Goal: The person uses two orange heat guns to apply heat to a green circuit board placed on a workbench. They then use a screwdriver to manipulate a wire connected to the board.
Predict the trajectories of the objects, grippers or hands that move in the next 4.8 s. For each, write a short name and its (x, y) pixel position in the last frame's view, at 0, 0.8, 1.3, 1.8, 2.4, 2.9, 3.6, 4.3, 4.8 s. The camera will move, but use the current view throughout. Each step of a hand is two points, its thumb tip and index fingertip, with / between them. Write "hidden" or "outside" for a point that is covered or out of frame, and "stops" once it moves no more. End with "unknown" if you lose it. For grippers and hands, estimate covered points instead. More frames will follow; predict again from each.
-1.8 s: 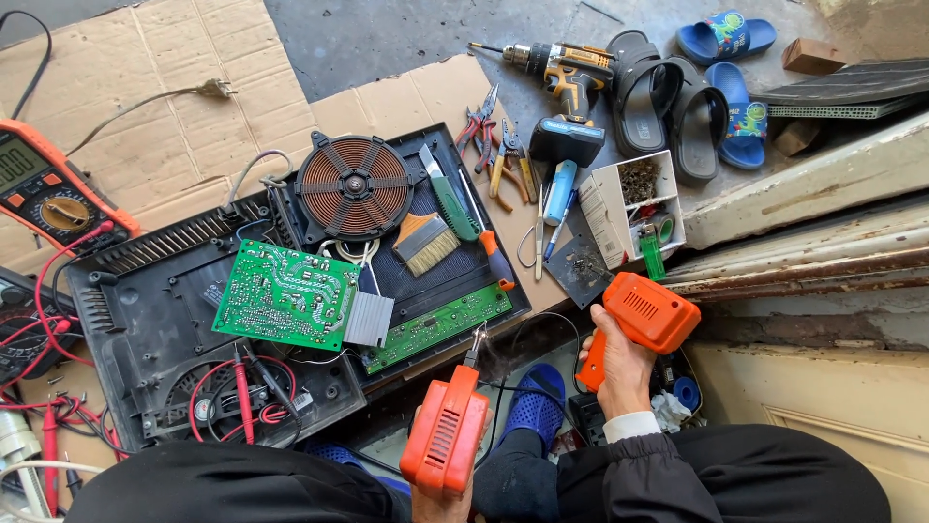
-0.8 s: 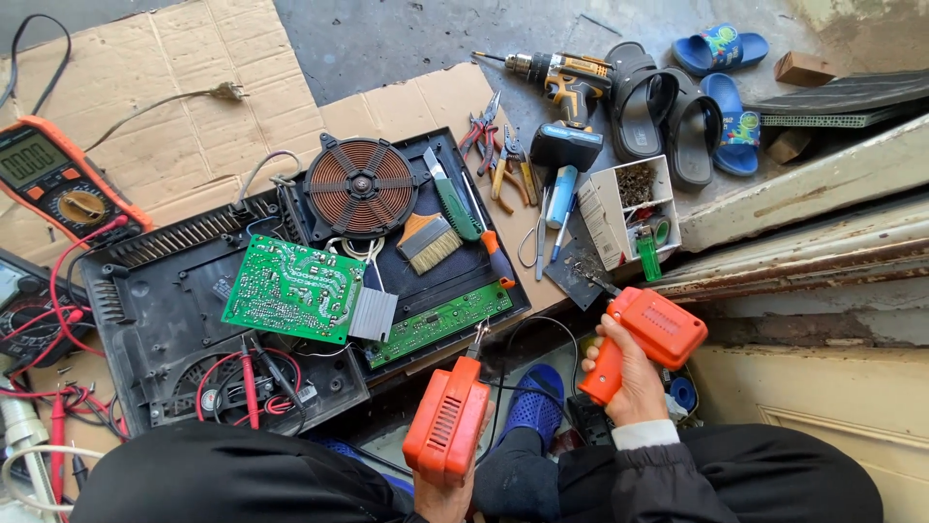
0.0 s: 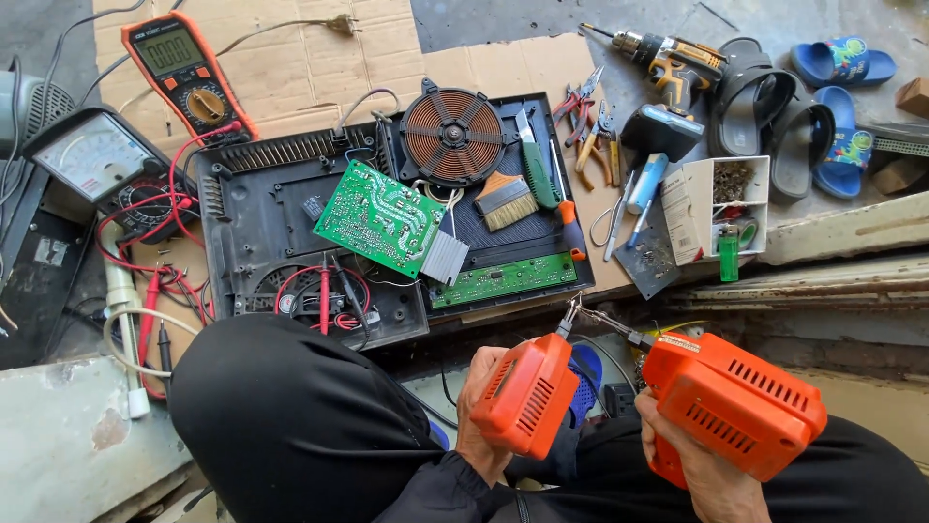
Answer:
left hand: (525, 364)/(524, 367) (522, 364)/(525, 368) (541, 380)/(529, 367) (542, 381)/(528, 368) (527, 378)/(528, 370) (527, 377)/(529, 368) (522, 369)/(527, 371) stops
right hand: (640, 399)/(645, 397) (633, 395)/(650, 412) (633, 397)/(653, 404) (632, 397)/(654, 413) (630, 399)/(663, 415) (633, 394)/(644, 406) (633, 399)/(643, 408) (644, 397)/(647, 395) (638, 401)/(639, 400)

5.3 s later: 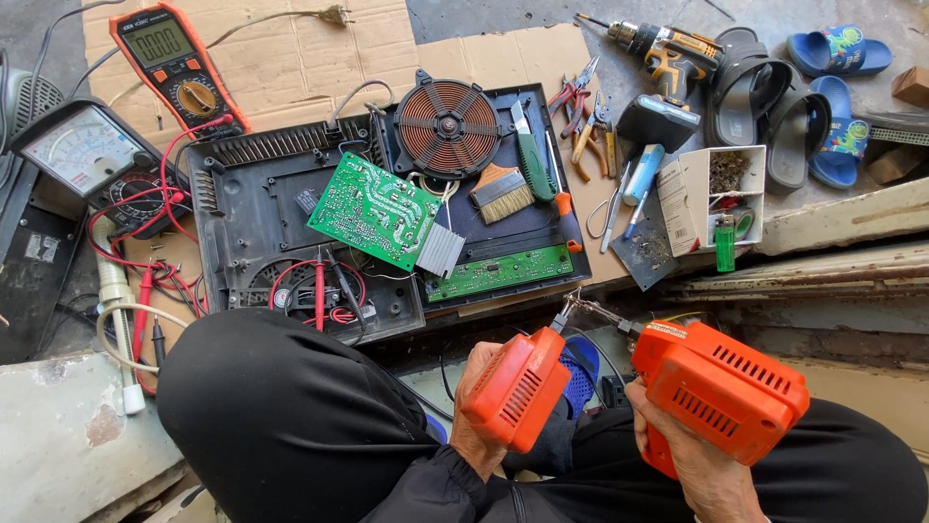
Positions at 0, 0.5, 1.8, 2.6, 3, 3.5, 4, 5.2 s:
small orange soldering gun: (521, 384) (521, 383) (520, 382) (520, 384) (521, 384) (519, 383) (521, 383) (498, 364)
large orange soldering gun: (716, 392) (714, 391) (715, 400) (714, 394) (711, 393) (712, 391) (710, 391) (876, 149)
left hand: (518, 362)/(523, 361) (515, 362)/(522, 363) (511, 360)/(518, 360) (516, 359)/(521, 362) (515, 360)/(522, 363) (516, 361)/(520, 360) (517, 363)/(522, 361) (518, 370)/(503, 363)
right hand: (630, 390)/(644, 412) (630, 387)/(639, 407) (633, 394)/(637, 395) (633, 388)/(640, 407) (632, 389)/(634, 394) (631, 387)/(641, 410) (629, 388)/(638, 406) (839, 149)/(816, 157)

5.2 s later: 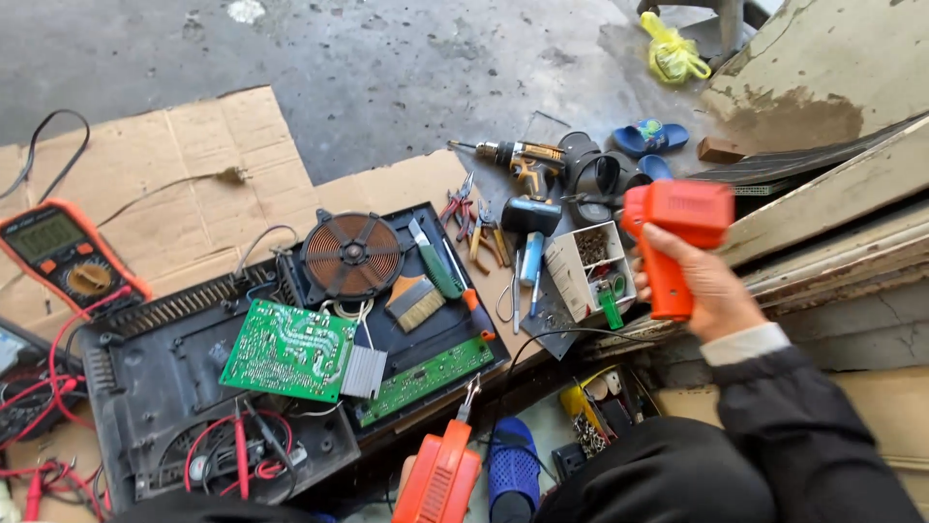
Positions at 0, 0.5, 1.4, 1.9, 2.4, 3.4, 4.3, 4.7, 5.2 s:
small orange soldering gun: (440, 477) (378, 498) (366, 467) (486, 432) (504, 409) stops
large orange soldering gun: (674, 225) (613, 256) stops
screwdriver with orange and dark blue handle: (470, 298) (470, 298) (469, 297) (665, 415) (613, 380) (602, 369) (606, 370) (600, 362) (594, 363)
left hand: (459, 478)/(446, 473) (394, 498)/(398, 515) (414, 440)/(408, 424) (526, 433)/(520, 417) (541, 404)/(534, 394) stops
right hand: (644, 235)/(636, 239) (597, 254)/(600, 279) (474, 311)/(481, 306) (682, 437)/(673, 414) (627, 393)/(619, 377) (616, 382)/(606, 366) (626, 385)/(610, 360) (627, 367)/(603, 358) (614, 365)/(587, 359)

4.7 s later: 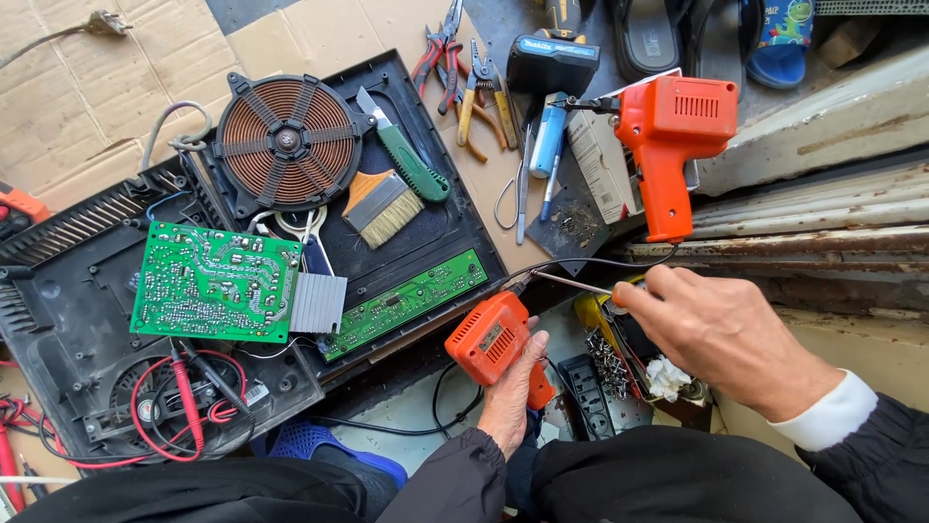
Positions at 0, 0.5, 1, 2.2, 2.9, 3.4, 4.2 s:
right hand: (659, 305)/(626, 293) (641, 299)/(605, 290) (652, 297)/(603, 288) (611, 301)/(600, 273) (608, 300)/(602, 275) (604, 300)/(601, 285) (604, 306)/(596, 276)

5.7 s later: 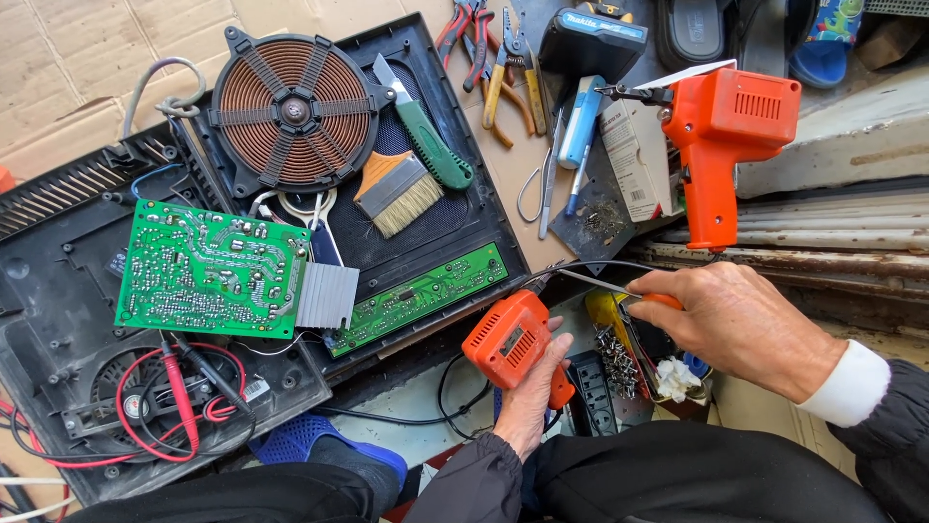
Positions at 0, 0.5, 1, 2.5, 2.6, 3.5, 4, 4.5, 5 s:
small orange soldering gun: (512, 341) (512, 342) (512, 342) (575, 371) (583, 364) (549, 344) stops
screwdriver with orange and dark blue handle: (649, 299) (650, 297) (651, 297) (780, 410) (778, 399) (665, 319) (653, 313) (641, 309) (640, 304)
left hand: (562, 341)/(555, 318) (561, 342)/(554, 317) (562, 342)/(554, 317) (550, 381)/(546, 350) (540, 373)/(547, 340) (489, 353)/(519, 313) (486, 348)/(516, 313) (499, 330)/(512, 320) (496, 326)/(509, 320)
right hand: (634, 309)/(631, 290) (632, 306)/(630, 292) (634, 301)/(629, 294) (783, 432)/(774, 402) (787, 428)/(771, 382) (669, 332)/(660, 308) (657, 326)/(651, 302) (656, 323)/(639, 314) (665, 328)/(640, 316)

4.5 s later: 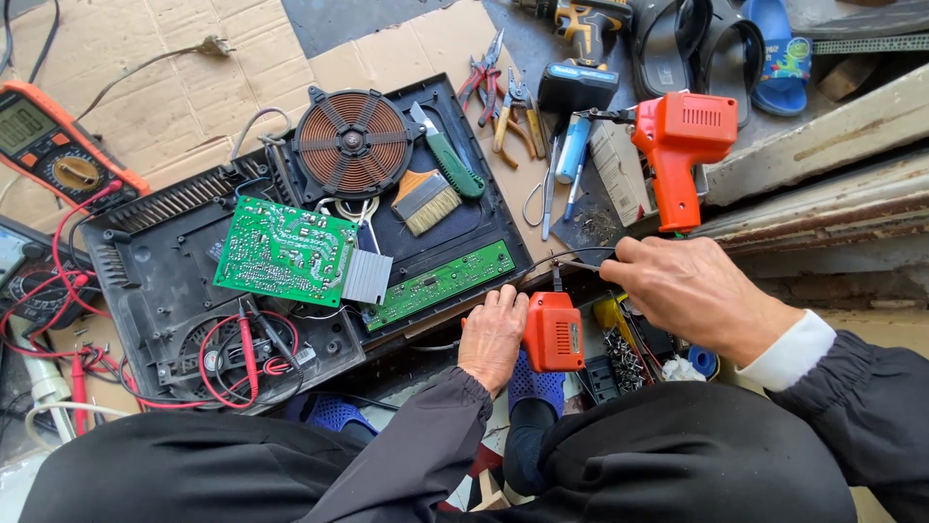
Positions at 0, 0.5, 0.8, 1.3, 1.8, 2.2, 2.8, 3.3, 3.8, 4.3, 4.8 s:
screwdriver with orange and dark blue handle: (618, 273) (618, 270) (601, 260) (598, 251) (609, 251) (592, 251) (605, 256) (612, 253) (613, 254) (613, 259) (614, 251)
right hand: (632, 285)/(617, 277) (641, 290)/(618, 279) (632, 265)/(614, 269) (622, 253)/(612, 258) (597, 264)/(600, 250) (611, 261)/(593, 259) (592, 269)/(597, 252) (600, 260)/(602, 260) (616, 268)/(622, 263) (627, 266)/(614, 260) (605, 267)/(607, 256)

